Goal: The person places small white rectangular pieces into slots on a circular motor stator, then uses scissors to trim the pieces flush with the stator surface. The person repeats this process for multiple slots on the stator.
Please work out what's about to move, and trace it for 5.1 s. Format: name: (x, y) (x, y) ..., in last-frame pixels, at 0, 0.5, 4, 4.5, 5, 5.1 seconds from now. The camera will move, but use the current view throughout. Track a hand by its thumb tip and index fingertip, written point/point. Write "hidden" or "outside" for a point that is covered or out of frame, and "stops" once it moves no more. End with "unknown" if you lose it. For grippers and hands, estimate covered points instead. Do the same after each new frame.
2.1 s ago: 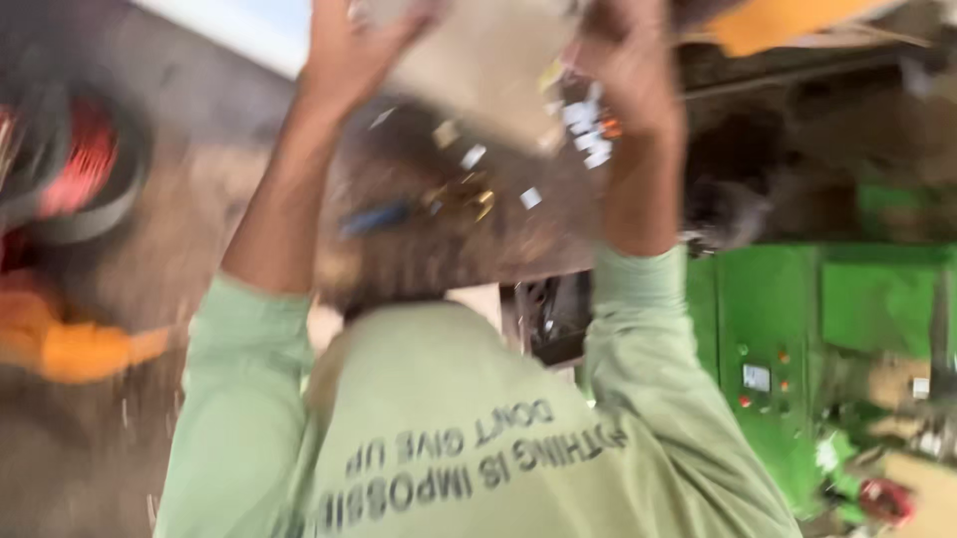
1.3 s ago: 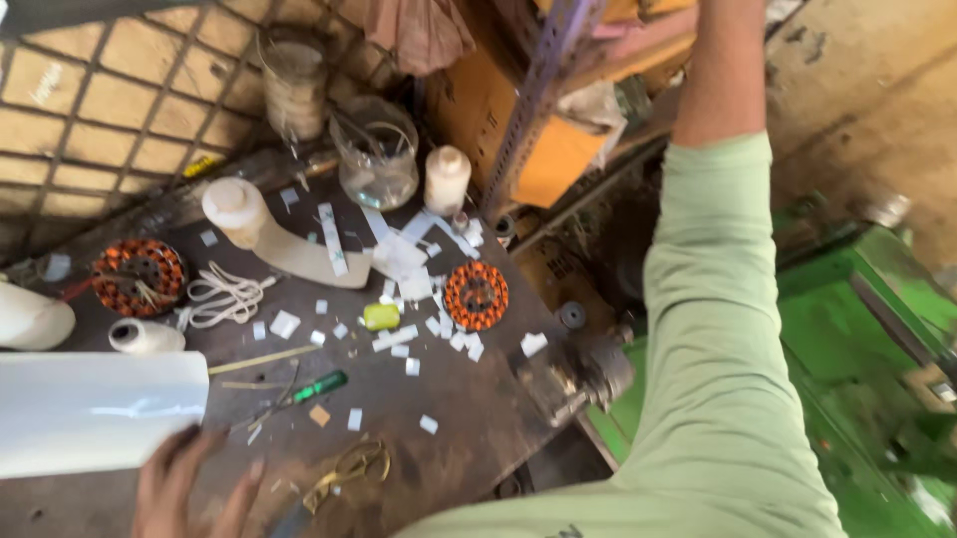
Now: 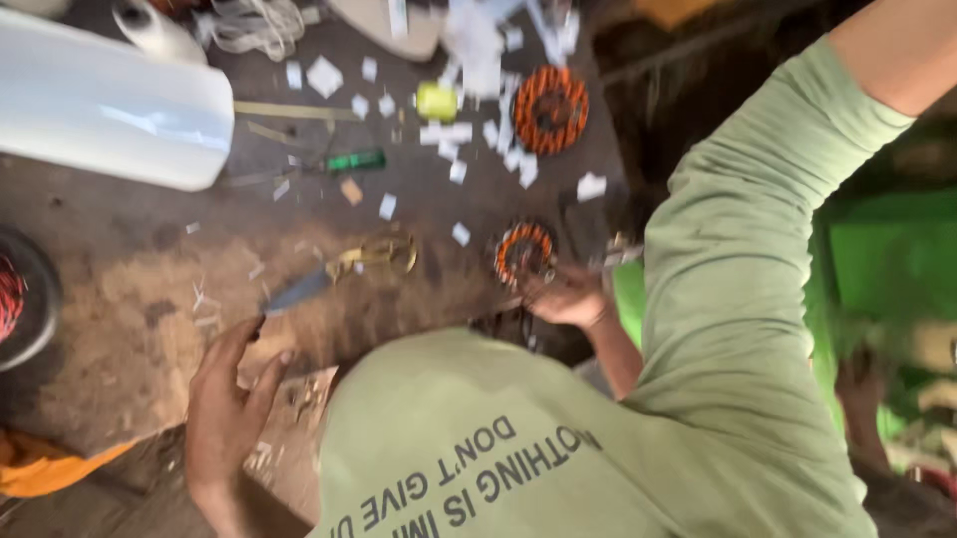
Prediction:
copper-wound motor stator: (525, 256) (525, 256) (352, 294) (352, 300) (329, 304) (321, 309)
bunch of small white insulation pieces: hidden hidden hidden hidden (575, 112) (508, 165)
left hand: (281, 362)/(256, 322) (284, 428)/(260, 392) (365, 318)/(348, 298) (366, 321)/(349, 300) (357, 312)/(342, 289) (350, 313)/(337, 291)

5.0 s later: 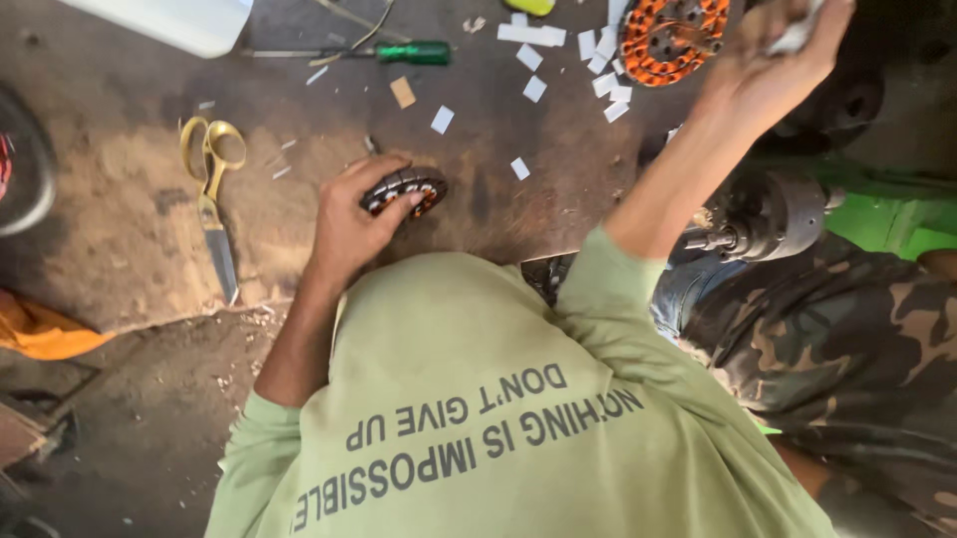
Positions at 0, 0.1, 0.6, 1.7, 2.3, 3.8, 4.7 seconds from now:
copper-wound motor stator: (404, 193) (395, 192) (383, 190) (374, 177) (353, 174) (352, 186) (367, 185)
bunch of small white insulation pieces: (792, 34) (662, 76) (455, 139) stops
left hand: (414, 197)/(403, 164) (405, 195)/(396, 164) (393, 189)/(386, 163) (384, 183)/(368, 158) (375, 174)/(355, 159) (372, 182)/(343, 154) (369, 173)/(359, 170)
right hand: outside (707, 28)/(684, 34) (482, 155)/(489, 95) (408, 180)/(410, 160) (385, 165)/(387, 162) (378, 175)/(378, 169) (514, 140)/(515, 133)

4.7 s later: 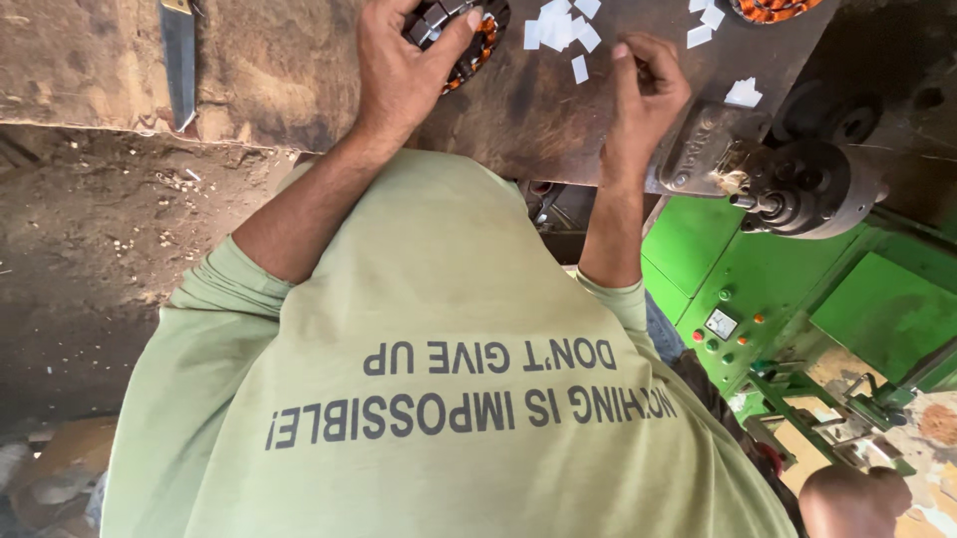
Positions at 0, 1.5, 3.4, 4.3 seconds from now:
copper-wound motor stator: (461, 33) (470, 39) (442, 23) outside
left hand: (472, 18)/(458, 9) (458, 58)/outside outside outside
right hand: (620, 52)/(623, 44) (577, 38)/(579, 29) (569, 182)/(584, 158) outside

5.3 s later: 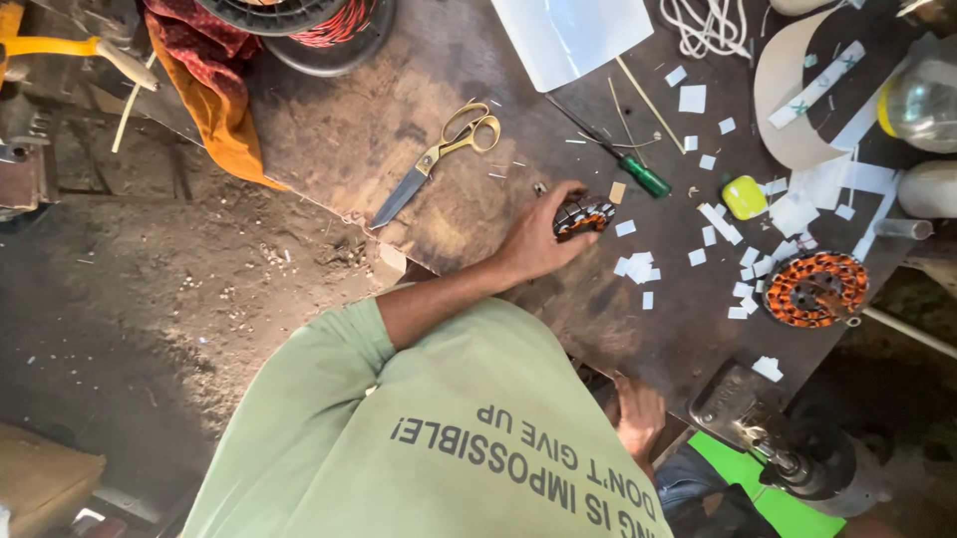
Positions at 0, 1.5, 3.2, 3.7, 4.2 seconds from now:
copper-wound motor stator: (583, 218) (576, 241) (578, 226) (582, 241) hidden
left hand: (591, 232)/(581, 194) (585, 230)/(579, 219) (595, 230)/(588, 217) (591, 226)/(582, 222) unknown
right hand: (617, 391)/(623, 373) (648, 281)/(657, 265) (602, 231)/(604, 232) (604, 379)/(634, 352) (644, 355)/(648, 343)

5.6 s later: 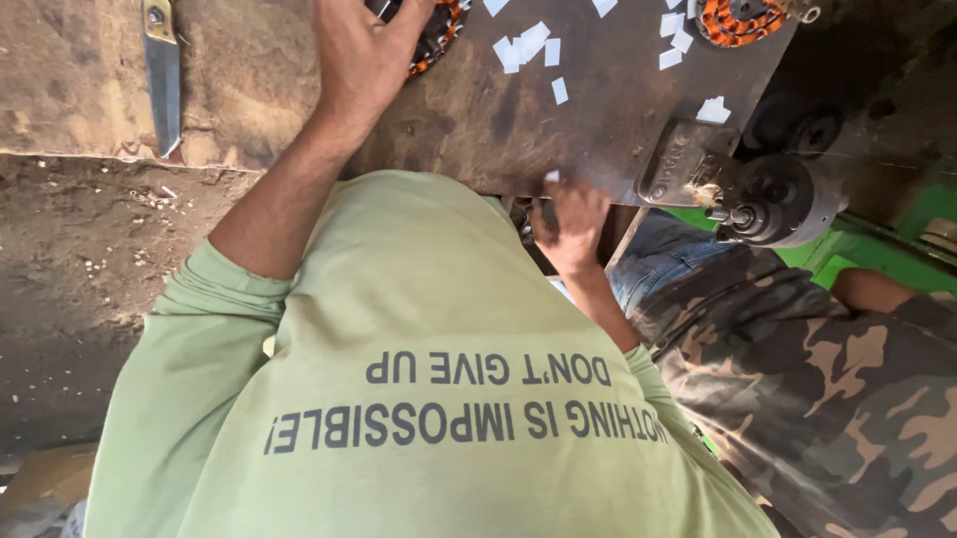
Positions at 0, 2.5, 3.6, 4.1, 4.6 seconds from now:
copper-wound motor stator: hidden (424, 2) (434, 42) (422, 15) outside
small white insulation piece: hidden hidden (515, 108) (514, 188) outside
right hand: (541, 202)/(550, 174) (463, 18)/(467, 3) (484, 188)/(513, 117) (517, 196)/(522, 180) outside

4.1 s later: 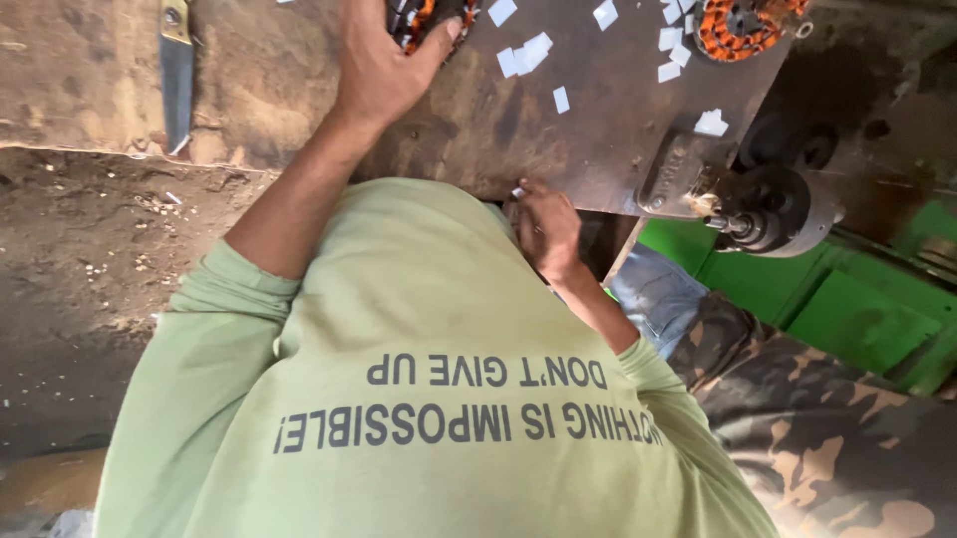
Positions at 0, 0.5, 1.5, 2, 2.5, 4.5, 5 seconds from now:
copper-wound motor stator: (434, 21) outside (433, 31) (436, 20) (439, 7) hidden hidden
small white insulation piece: (517, 193) outside hidden hidden hidden hidden hidden
small white insulation piece: hidden hidden (523, 94) (526, 189) (518, 50) hidden hidden
small white insulation piece: hidden hidden hidden hidden hidden (508, 148) (460, 7)
left hand: (440, 27)/(412, 1) outside outside unknown
right hand: (519, 201)/(525, 184) (462, 1)/outside (480, 183)/(511, 116) (523, 219)/(516, 194) (516, 53)/(518, 31) (511, 156)/(512, 145) (469, 23)/(471, 20)

